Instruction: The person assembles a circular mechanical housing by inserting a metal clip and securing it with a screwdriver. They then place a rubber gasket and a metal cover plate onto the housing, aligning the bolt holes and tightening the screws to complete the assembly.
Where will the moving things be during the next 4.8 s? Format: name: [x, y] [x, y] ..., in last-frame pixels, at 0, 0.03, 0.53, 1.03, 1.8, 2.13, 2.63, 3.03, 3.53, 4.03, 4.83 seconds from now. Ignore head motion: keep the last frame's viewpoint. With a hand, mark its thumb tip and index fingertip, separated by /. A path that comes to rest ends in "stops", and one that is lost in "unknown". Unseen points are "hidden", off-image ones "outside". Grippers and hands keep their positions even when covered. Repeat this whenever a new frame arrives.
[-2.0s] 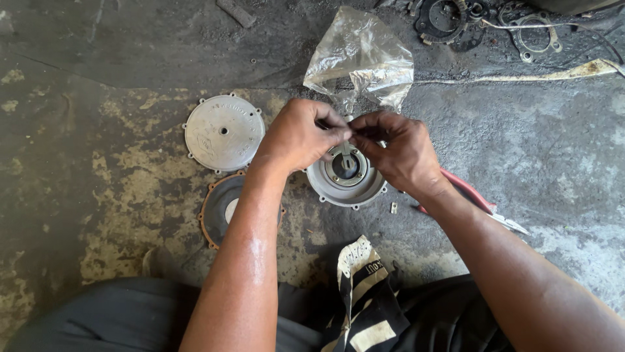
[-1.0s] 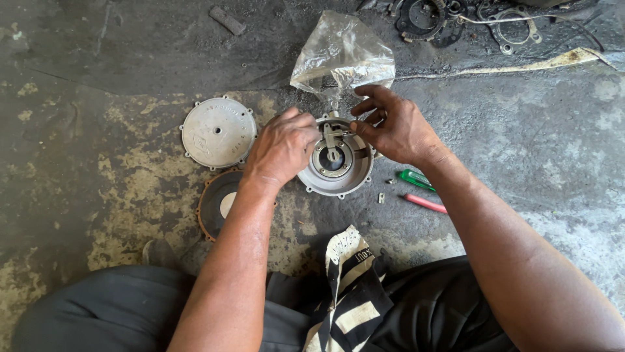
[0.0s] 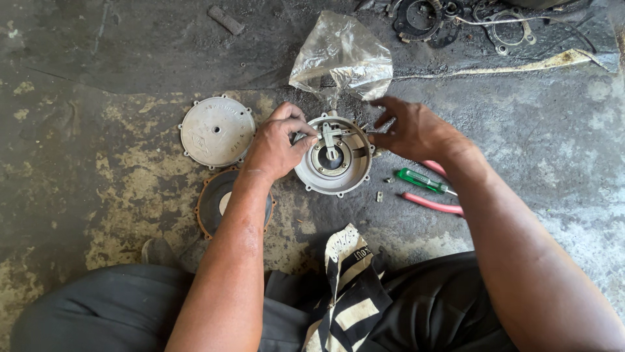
green-handled screwdriver: [426, 183] [426, 183] [426, 183] [426, 183] [410, 78] [307, 72] [313, 77] [310, 79] [312, 80] [287, 92] [284, 95]
right hand: [371, 138]/[375, 103] [373, 141]/[375, 107] [385, 164]/[382, 152] [391, 176]/[394, 166] [425, 60]/[430, 36] [337, 39]/outside [334, 50]/[345, 13] [333, 51]/[342, 16] [332, 52]/[348, 13] [317, 76]/[315, 23] [322, 80]/[306, 27]

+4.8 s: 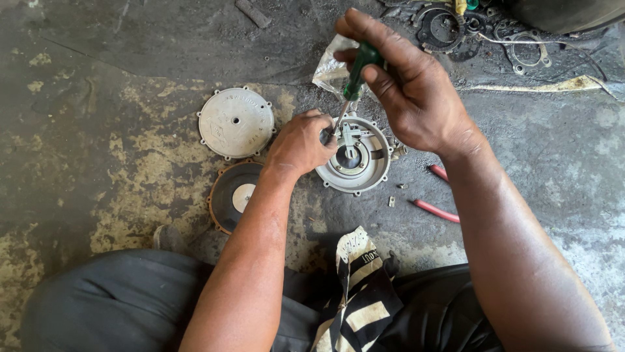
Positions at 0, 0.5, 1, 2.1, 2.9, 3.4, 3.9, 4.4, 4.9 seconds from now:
green-handled screwdriver: [354, 84] [357, 79] [354, 82] [352, 90] [353, 76] [348, 85] [354, 77] [375, 72] [447, 211]
right hand: [364, 77]/[357, 23] [347, 61]/[356, 20] [349, 68]/[354, 24] [341, 72]/[350, 32] [334, 84]/[342, 26] [335, 77]/[340, 28] [333, 94]/[346, 27] [359, 64]/outside [422, 196]/[424, 184]

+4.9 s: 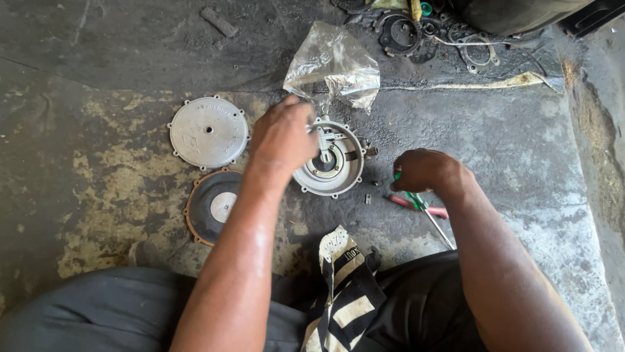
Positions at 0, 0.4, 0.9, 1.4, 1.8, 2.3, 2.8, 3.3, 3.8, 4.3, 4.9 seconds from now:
green-handled screwdriver: [418, 201] [425, 188] [425, 188] [425, 188] [425, 188] [425, 188] [425, 188] hidden hidden hidden [424, 184]
small metal clip: [368, 198] hidden hidden hidden [354, 99] [360, 94] [346, 114] [343, 124] [340, 133] hidden hidden
small screw: [375, 183] [377, 163] [380, 137] [383, 111] [360, 97] [364, 93] [350, 114] [346, 123] [343, 132] hidden hidden
left hand: [316, 135]/[311, 122] [372, 199]/[366, 203] [373, 201]/[367, 197] [360, 110]/[361, 104] [352, 94]/[353, 86] [360, 95]/[359, 88] [344, 107]/[343, 105] [329, 147]/[331, 120] [331, 144]/[333, 126] [337, 147]/[333, 131] [341, 145]/[336, 130]
right hand: [395, 190]/[396, 178] [379, 181]/[376, 170] [396, 162]/[395, 156] [391, 114]/[385, 109] [365, 103]/[362, 100] [365, 107]/[366, 98] [355, 123]/[349, 114] [346, 144]/[345, 132] [347, 145]/[344, 132] [346, 144]/[347, 134] [403, 177]/[416, 170]

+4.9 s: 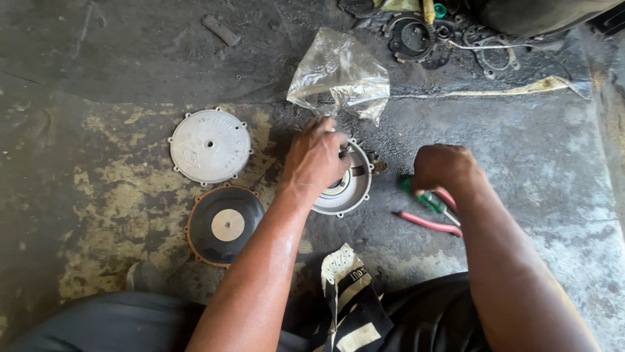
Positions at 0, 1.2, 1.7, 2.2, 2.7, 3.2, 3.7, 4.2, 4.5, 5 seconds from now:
green-handled screwdriver: [436, 204] [405, 85] [390, 90] [382, 96] [376, 104] [381, 103] [379, 101] [389, 103] [385, 102] [383, 100]
right hand: [412, 191]/[426, 183] [401, 67]/[428, 22] [379, 79]/[402, 38] [371, 85]/[390, 46] [358, 98]/[369, 61] [347, 107]/[370, 68] [359, 92]/[367, 50] [362, 93]/[386, 42] [366, 88]/[382, 41] [375, 86]/[379, 34]

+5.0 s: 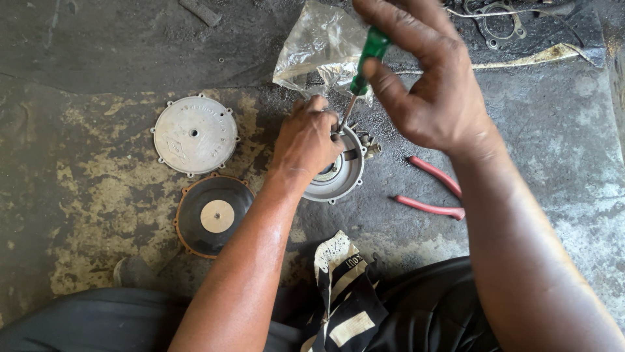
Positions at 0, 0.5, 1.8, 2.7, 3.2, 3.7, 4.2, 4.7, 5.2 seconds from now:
green-handled screwdriver: [361, 80] [366, 86] [354, 82] [365, 85] [358, 83] [366, 83] [367, 110] [358, 108] [388, 61]
left hand: [335, 140]/[333, 124] [336, 140]/[333, 126] [334, 140]/[332, 125] [337, 138]/[331, 130] [338, 139]/[331, 129] [340, 139]/[331, 131] [361, 171]/[332, 117] [355, 163]/[330, 119] [354, 165]/[332, 125]
right hand: [361, 64]/[362, 2] [353, 78]/[370, 19] [344, 82]/[342, 23] [350, 81]/[361, 20] [363, 70]/[350, 5] [357, 60]/[358, 34] [401, 40]/[402, 98] [389, 11]/[376, 64] [375, 17]/[362, 58]

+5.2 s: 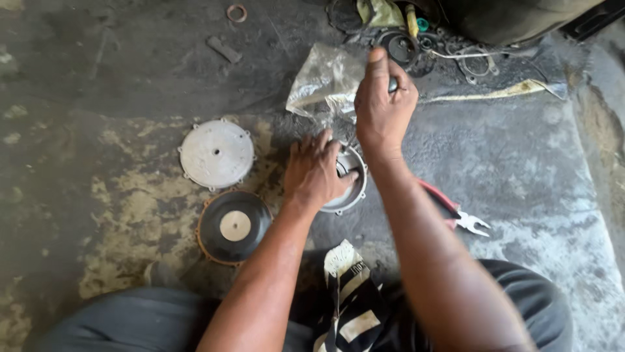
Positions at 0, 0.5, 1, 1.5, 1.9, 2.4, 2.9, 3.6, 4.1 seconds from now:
green-handled screwdriver: [391, 87] [375, 106] [338, 103] [326, 103] stops
left hand: [358, 177]/[337, 140] [328, 166]/[319, 133] [299, 164]/[317, 133] [298, 161]/[314, 139] [314, 156]/[312, 133] [316, 156]/[315, 133] [320, 157]/[313, 148] stops
right hand: [380, 50]/[368, 84] [350, 95]/[367, 83] [327, 89]/[346, 46] [313, 92]/[327, 57] [312, 97]/[327, 62] [313, 97]/[327, 63] [309, 102]/[321, 68] [316, 104]/[318, 73] [321, 104]/[329, 68]

